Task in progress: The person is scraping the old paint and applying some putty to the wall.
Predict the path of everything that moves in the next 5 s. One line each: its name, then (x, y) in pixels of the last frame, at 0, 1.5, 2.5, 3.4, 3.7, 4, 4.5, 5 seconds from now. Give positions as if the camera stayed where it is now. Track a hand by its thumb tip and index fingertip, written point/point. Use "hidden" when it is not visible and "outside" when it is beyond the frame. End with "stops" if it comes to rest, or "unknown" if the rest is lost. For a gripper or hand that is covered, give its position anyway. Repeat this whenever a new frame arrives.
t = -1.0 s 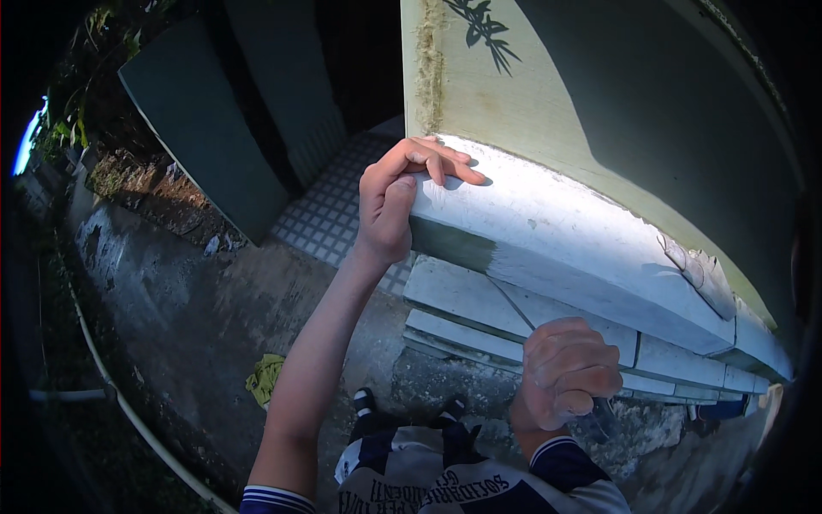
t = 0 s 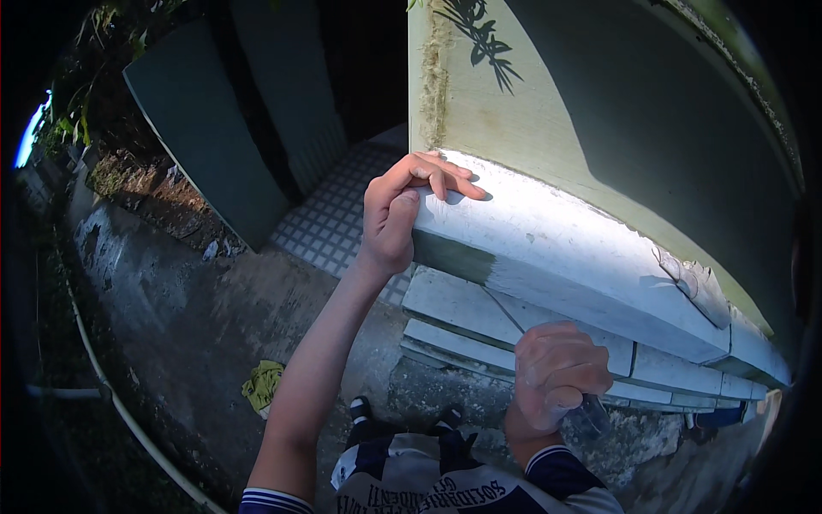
small grey paint scraper: (586, 416) (586, 429) (620, 450) (616, 428) (616, 443) (595, 400) (595, 456) (577, 399)
right hand: (563, 430)/(545, 399) (562, 438)/(548, 407) (586, 423)/(575, 406) (584, 418)/(565, 399) (590, 413)/(570, 399) (578, 415)/(559, 390) (562, 410)/(550, 395) (561, 417)/(543, 388)

